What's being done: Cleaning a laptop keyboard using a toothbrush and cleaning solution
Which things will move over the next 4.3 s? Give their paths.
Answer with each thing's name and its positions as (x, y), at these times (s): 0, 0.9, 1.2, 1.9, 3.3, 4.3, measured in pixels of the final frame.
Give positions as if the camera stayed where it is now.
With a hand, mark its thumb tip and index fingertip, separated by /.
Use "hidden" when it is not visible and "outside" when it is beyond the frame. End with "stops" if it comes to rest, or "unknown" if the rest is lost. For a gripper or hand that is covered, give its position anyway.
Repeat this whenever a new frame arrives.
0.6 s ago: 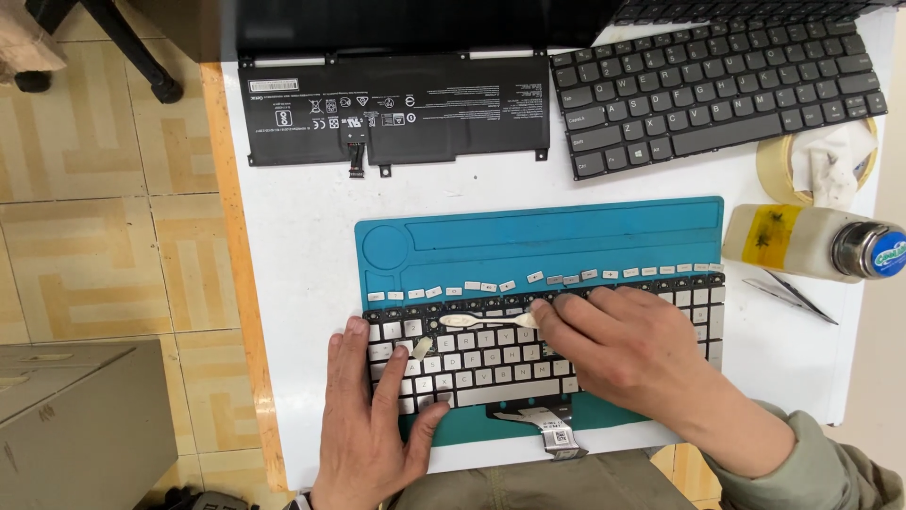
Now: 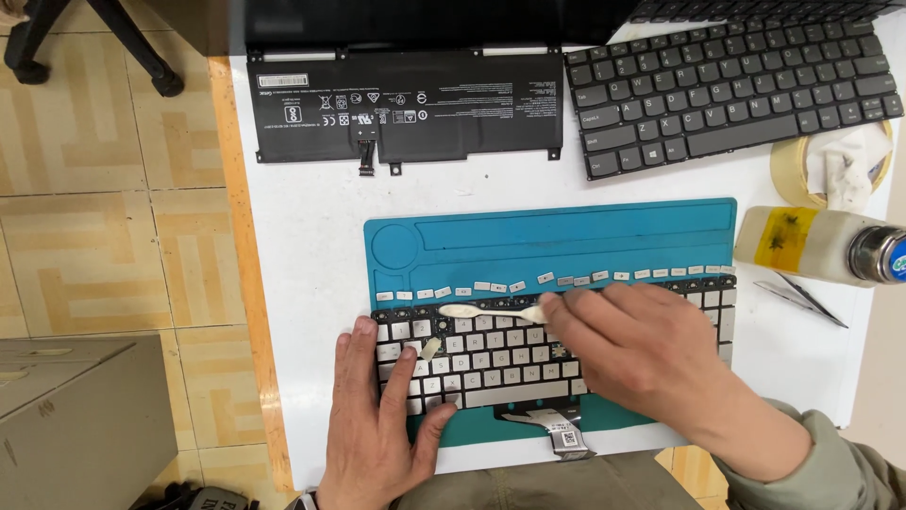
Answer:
white toothbrush: (529, 313) (511, 313) (482, 320) (483, 317) (471, 324) (465, 320)
left hand: (450, 406)/(410, 350) (445, 405)/(405, 351) (436, 402)/(402, 356) (399, 392)/(388, 371) (398, 390)/(385, 367) (398, 392)/(382, 366)
right hand: (585, 307)/(551, 303) (559, 305)/(532, 304) (526, 316)/(499, 311) (544, 311)/(502, 307) (530, 321)/(486, 312) (523, 317)/(485, 310)

